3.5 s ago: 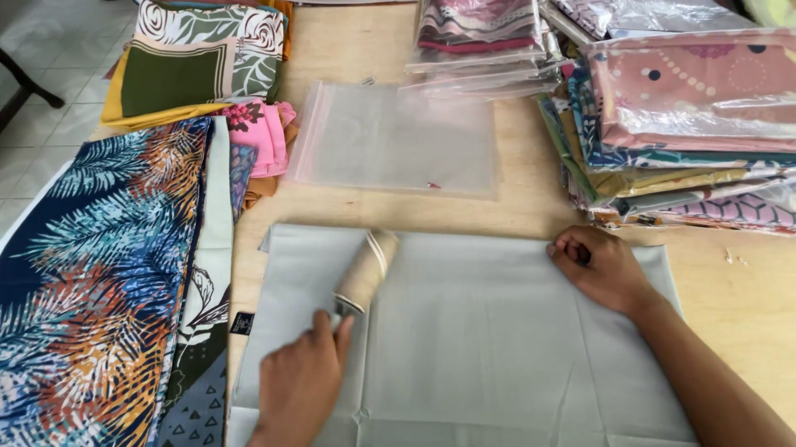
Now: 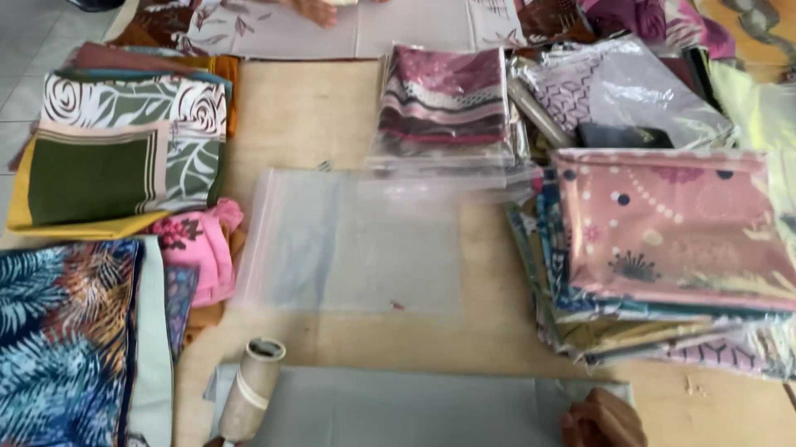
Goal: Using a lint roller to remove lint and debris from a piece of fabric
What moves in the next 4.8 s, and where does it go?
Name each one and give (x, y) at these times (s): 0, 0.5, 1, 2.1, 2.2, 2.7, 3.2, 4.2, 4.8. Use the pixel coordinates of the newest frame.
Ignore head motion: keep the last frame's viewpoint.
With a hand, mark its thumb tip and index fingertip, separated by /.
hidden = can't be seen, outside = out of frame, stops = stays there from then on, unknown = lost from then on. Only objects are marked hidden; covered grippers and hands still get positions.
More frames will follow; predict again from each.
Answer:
right hand: (566, 408)/(571, 417) (537, 400)/(544, 404) stops

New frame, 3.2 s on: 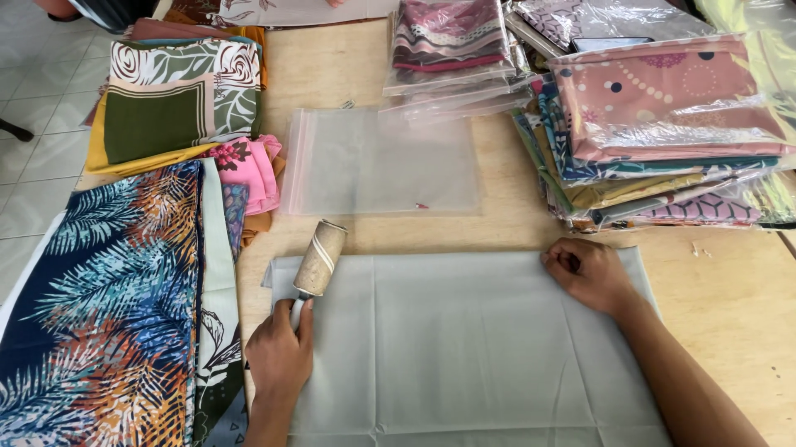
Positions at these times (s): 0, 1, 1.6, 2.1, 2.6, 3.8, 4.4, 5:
lint roller with white handle: (318, 263) (319, 263) (317, 264) (419, 295) (254, 276) (303, 291) (389, 290) (405, 277)
left hand: (307, 305)/(293, 307) (308, 305)/(292, 309) (306, 308)/(296, 305) (408, 335)/(387, 344) (264, 314)/(249, 325) (303, 341)/(286, 350) (377, 338)/(359, 337) (400, 332)/(379, 328)

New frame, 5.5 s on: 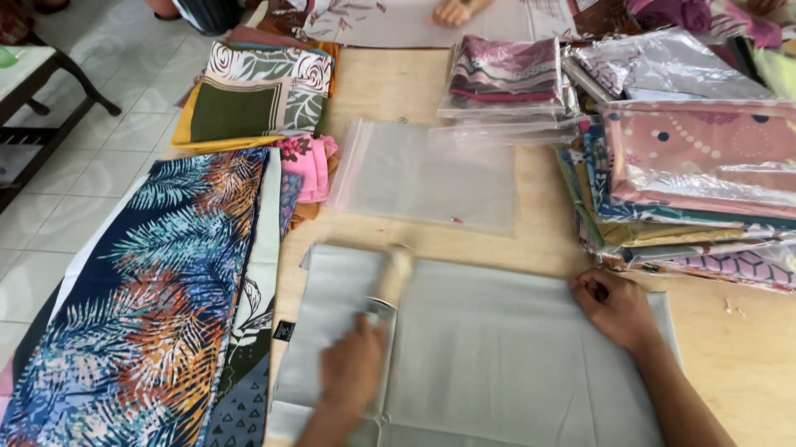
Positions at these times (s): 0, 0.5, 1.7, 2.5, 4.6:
lint roller with white handle: (389, 282) (465, 275) (350, 287) (238, 331) (358, 351)
left hand: (383, 328)/(364, 329) (443, 323)/(423, 317) (345, 333)/(326, 344) (259, 382)/(238, 401) (350, 412)/(338, 419)

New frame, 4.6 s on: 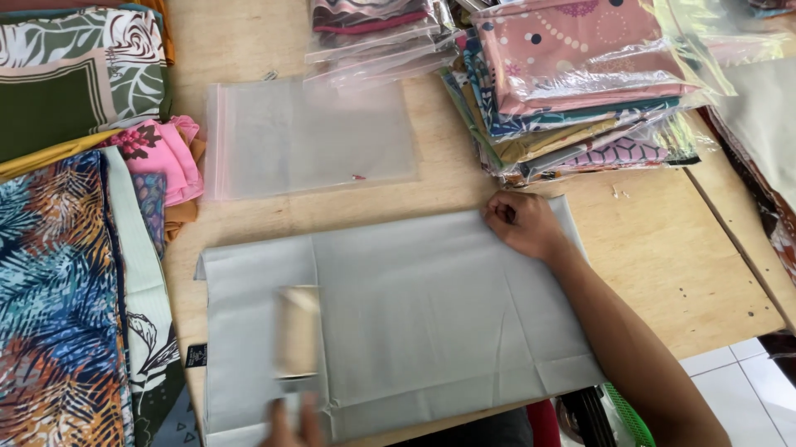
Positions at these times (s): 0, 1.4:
lint roller with white handle: (297, 338) (462, 321)
left hand: (306, 399)/(296, 410) (436, 417)/(440, 380)
right hand: (490, 214)/(494, 217) (489, 423)/(474, 404)

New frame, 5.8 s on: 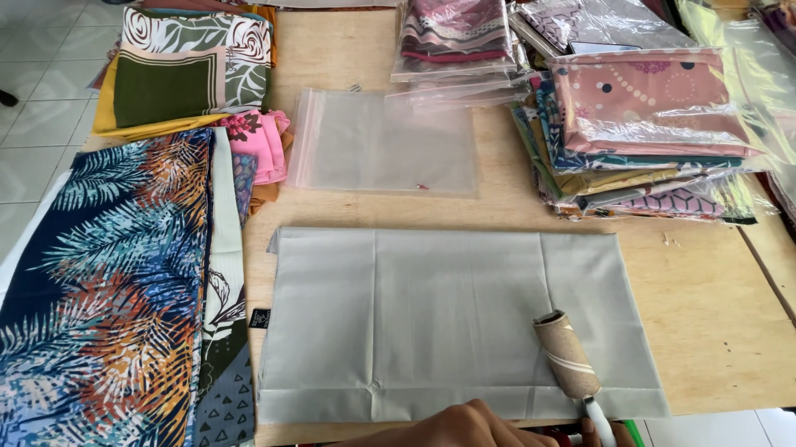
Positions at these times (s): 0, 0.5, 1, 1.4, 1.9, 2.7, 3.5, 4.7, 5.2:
lint roller with white handle: hidden hidden (585, 305) (563, 265) (582, 267) (598, 264) (559, 276) (561, 263) (536, 262)

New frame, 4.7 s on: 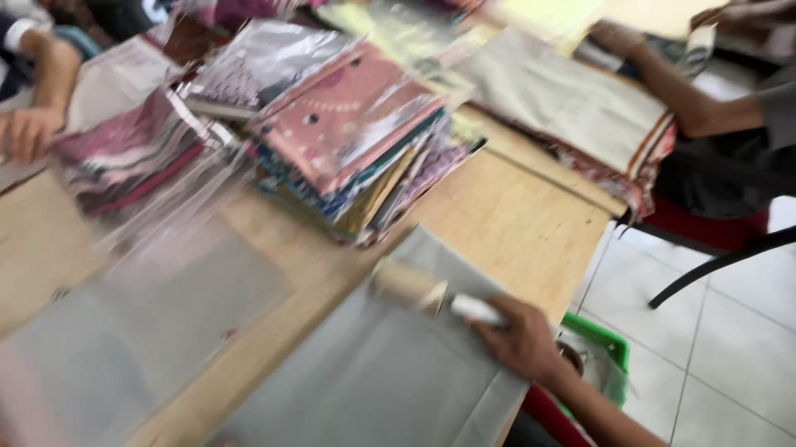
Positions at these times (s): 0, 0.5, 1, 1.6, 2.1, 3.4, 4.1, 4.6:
lint roller with white handle: (414, 289) (395, 311) (422, 275) (413, 289) (435, 248) (428, 259) (396, 311) (427, 260)
right hand: (468, 318)/(482, 315) (454, 324)/(474, 319) (475, 314)/(482, 308) (471, 316)/(483, 315) (484, 307)/(493, 294) (474, 314)/(490, 310) (463, 333)/(467, 314) (479, 307)/(489, 299)

